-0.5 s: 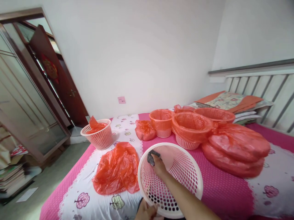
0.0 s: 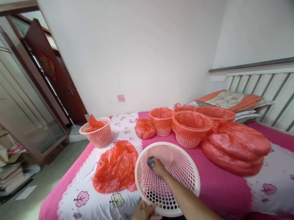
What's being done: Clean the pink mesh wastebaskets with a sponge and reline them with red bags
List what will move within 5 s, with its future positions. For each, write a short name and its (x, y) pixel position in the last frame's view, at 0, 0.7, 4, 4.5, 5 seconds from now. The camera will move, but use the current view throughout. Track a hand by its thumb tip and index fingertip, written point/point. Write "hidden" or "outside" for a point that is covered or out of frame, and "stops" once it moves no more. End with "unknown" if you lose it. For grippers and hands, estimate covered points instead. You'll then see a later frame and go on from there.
pink mesh wastebasket: (167, 177) (162, 173) (160, 177) (163, 177) (165, 178)
gray scouring sponge cloth: (151, 162) (146, 178) (161, 180) (153, 163) (156, 164)
left hand: (158, 202)/(158, 199) (155, 201)/(154, 196) (162, 205)/(166, 206) unknown
right hand: (148, 163)/(149, 162) (149, 183)/(141, 173) (167, 181)/(161, 170) (151, 159)/(153, 155) (153, 168)/(155, 165)

